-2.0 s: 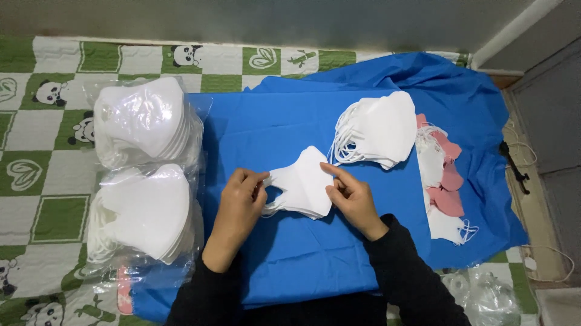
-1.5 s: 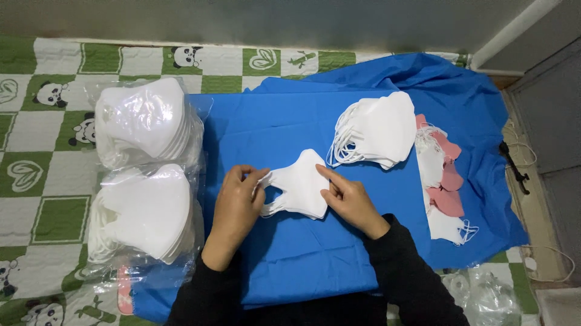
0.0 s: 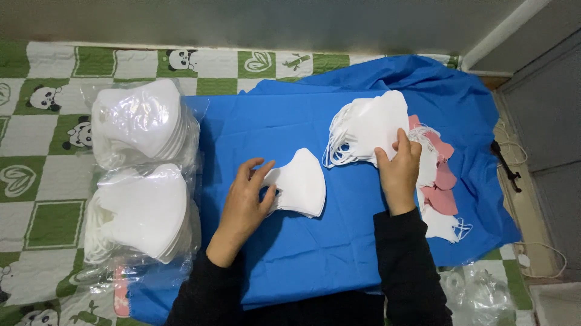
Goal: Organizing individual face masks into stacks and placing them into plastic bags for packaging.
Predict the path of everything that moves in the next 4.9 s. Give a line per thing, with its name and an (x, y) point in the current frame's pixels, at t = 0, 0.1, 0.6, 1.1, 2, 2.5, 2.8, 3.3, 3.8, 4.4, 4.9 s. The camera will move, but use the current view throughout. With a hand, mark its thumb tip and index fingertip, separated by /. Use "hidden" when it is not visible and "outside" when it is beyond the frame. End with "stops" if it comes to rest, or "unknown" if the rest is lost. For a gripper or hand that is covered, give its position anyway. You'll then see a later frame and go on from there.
white face mask: (378, 129) (377, 129) (375, 131) (377, 136) (301, 182) (298, 184) (301, 184) (301, 184) (301, 184) (301, 184) hidden
white face mask: hidden hidden hidden hidden (380, 128) (380, 128) (380, 128) (380, 128) (379, 129) (350, 170) (304, 178)
left hand: (273, 190)/(273, 162) (273, 190)/(274, 162) (274, 192)/(274, 164) (282, 185)/(277, 159) (264, 185)/(269, 174) (272, 189)/(272, 171) (271, 189)/(276, 176) (279, 186)/(276, 157) (281, 186)/(279, 159) (307, 207)/(277, 154) (271, 184)/(272, 173)
right hand: (377, 149)/(402, 129) (377, 149)/(399, 131) (379, 152)/(400, 131) (398, 149)/(397, 145) (327, 187)/(319, 163) (322, 191)/(312, 170) (337, 179)/(332, 163) (380, 150)/(410, 130) (380, 149)/(401, 128) (377, 172)/(379, 164) (334, 180)/(327, 160)

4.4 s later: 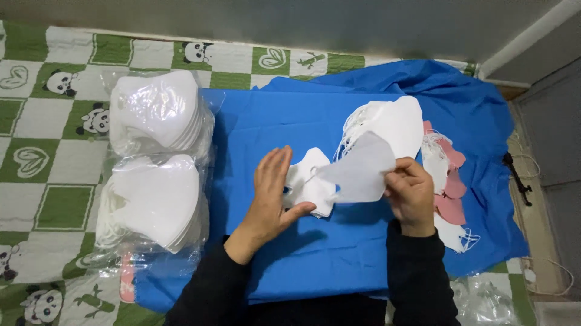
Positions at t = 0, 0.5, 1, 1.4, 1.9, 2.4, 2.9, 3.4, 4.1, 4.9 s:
white face mask: (362, 170) (316, 175) (308, 181) (307, 182) (310, 181) (310, 181) (310, 181) hidden hidden hidden
white face mask: hidden (391, 131) (391, 131) (391, 131) (391, 131) (383, 136) (364, 166) (313, 181) stops
left hand: (317, 205)/(291, 150) (282, 179)/(284, 168) (274, 179)/(278, 171) (283, 187)/(283, 171) (279, 190)/(278, 157) (284, 180)/(283, 153) (311, 199)/(292, 150) (278, 182)/(283, 171) (270, 190)/(274, 170) (290, 184)/(282, 157)
right hand: (388, 174)/(390, 167) (344, 180)/(338, 159) (334, 187)/(322, 168) (332, 188)/(321, 170) (398, 148)/(419, 132) (404, 146)/(411, 142) (391, 169)/(398, 159) (337, 185)/(331, 166) (329, 189)/(321, 172) (395, 150)/(422, 134)

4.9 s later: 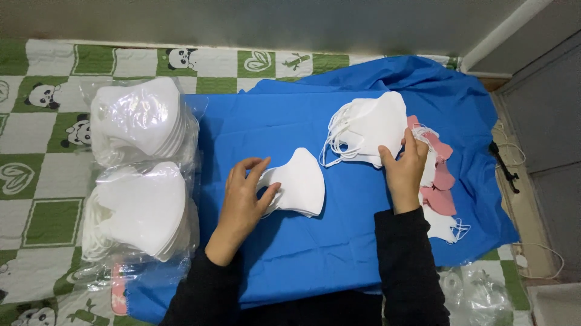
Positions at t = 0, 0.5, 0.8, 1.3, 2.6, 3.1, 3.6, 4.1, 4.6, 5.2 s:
white face mask: (377, 128) (376, 130) (370, 139) (311, 169) (297, 184) (299, 183) (299, 183) (299, 183) hidden hidden
white face mask: hidden hidden hidden (378, 127) (378, 127) (378, 127) (377, 127) (383, 129) (317, 163) (298, 180)
left hand: (279, 186)/(269, 160) (280, 186)/(272, 160) (285, 183)/(276, 155) (264, 187)/(268, 155) (270, 193)/(276, 173) (274, 192)/(274, 166) (275, 190)/(272, 165) (274, 182)/(269, 158) (285, 204)/(270, 155) (263, 185)/(268, 173)
right hand: (382, 147)/(408, 130) (393, 145)/(410, 120) (386, 158)/(393, 132) (333, 178)/(330, 160) (316, 190)/(311, 171) (384, 148)/(409, 128) (381, 147)/(410, 123) (399, 147)/(405, 133) (341, 177)/(344, 159) (316, 187)/(311, 176)

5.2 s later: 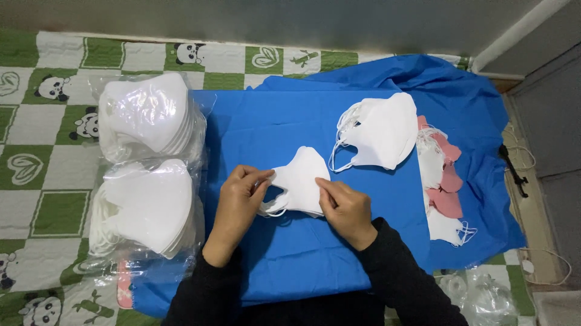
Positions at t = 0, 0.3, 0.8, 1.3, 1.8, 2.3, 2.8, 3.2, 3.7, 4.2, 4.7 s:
stack of white face masks: (302, 184) (302, 184) (303, 195) (319, 197) (314, 184) (312, 185) (313, 189) (310, 190) (313, 192) (309, 201) (304, 195)
left hand: (269, 184)/(274, 172) (283, 184)/(271, 162) (293, 193)/(275, 171) (293, 194)/(300, 175) (305, 196)/(297, 155) (314, 202)/(298, 162) (312, 206)/(302, 166) (315, 201)/(306, 173) (305, 203)/(308, 182) (302, 219)/(294, 183) (274, 205)/(269, 190)
right hand: (322, 187)/(317, 176) (322, 180)/(336, 156) (309, 191)/(325, 163) (316, 197)/(330, 154) (317, 195)/(330, 154) (316, 199)/(330, 156) (308, 210)/(335, 163) (300, 211)/(320, 169) (305, 209)/(335, 167) (322, 203)/(322, 182) (316, 190)/(326, 168)

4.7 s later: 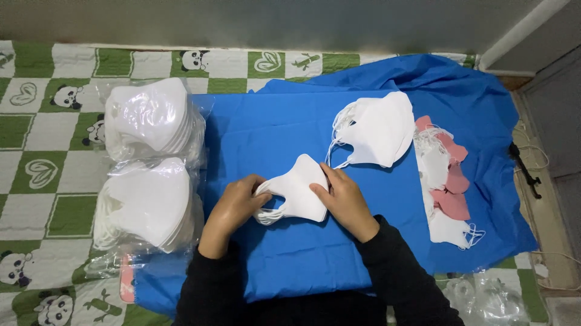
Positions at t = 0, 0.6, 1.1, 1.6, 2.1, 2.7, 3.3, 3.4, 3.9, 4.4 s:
clear plastic bag: hidden hidden hidden hidden (467, 277) (459, 242) (392, 241) (389, 234) (353, 160) (285, 113)
clear plastic bag: hidden hidden hidden hidden (468, 282) (460, 258) (452, 234) (468, 225) (475, 229) (475, 229)
left hand: (270, 200)/(266, 186) (276, 190)/(259, 174) (270, 184)/(257, 169) (271, 184)/(257, 168) (266, 183)/(256, 167) (332, 225)/(332, 196) (352, 227)/(359, 201) (352, 225)/(359, 203) (309, 189)/(287, 156) (271, 160)/(226, 123)
right hand: (311, 184)/(321, 164) (440, 261)/(459, 255) (437, 306)/(439, 300) (397, 288)/(398, 276) (488, 286)/(475, 277) (481, 274)/(469, 263) (433, 254)/(447, 213) (426, 261)/(436, 216) (362, 236)/(357, 204) (321, 156)/(329, 128)

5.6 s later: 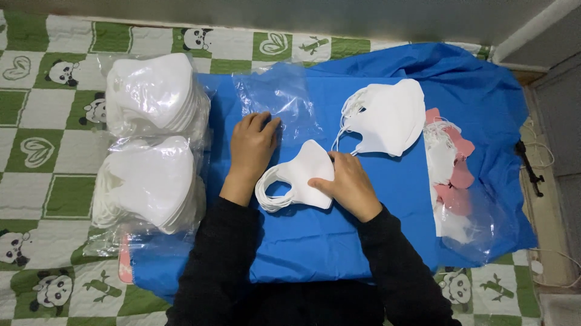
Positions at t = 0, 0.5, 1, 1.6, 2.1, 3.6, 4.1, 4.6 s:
stack of white face masks: (304, 177) (302, 185) (297, 174) (299, 178) (301, 170) (303, 159) (302, 141) (296, 120)
clear plastic bag: (276, 104) (281, 113) (283, 112) (285, 119) (285, 112) (290, 109) (287, 105) (284, 105)
left hand: (274, 132)/(279, 120) (281, 146)/(287, 145) (283, 149)/(284, 145) (283, 147)/(286, 143) (284, 150)/(289, 145) (269, 153)/(272, 151) (268, 151)/(272, 142) (273, 153)/(283, 143)
right hand: (311, 184)/(331, 157) (312, 182)/(316, 168) (304, 167)/(307, 144) (307, 173)/(299, 154) (310, 163)/(307, 143) (311, 177)/(298, 154) (305, 161)/(284, 135) (294, 138)/(278, 113)

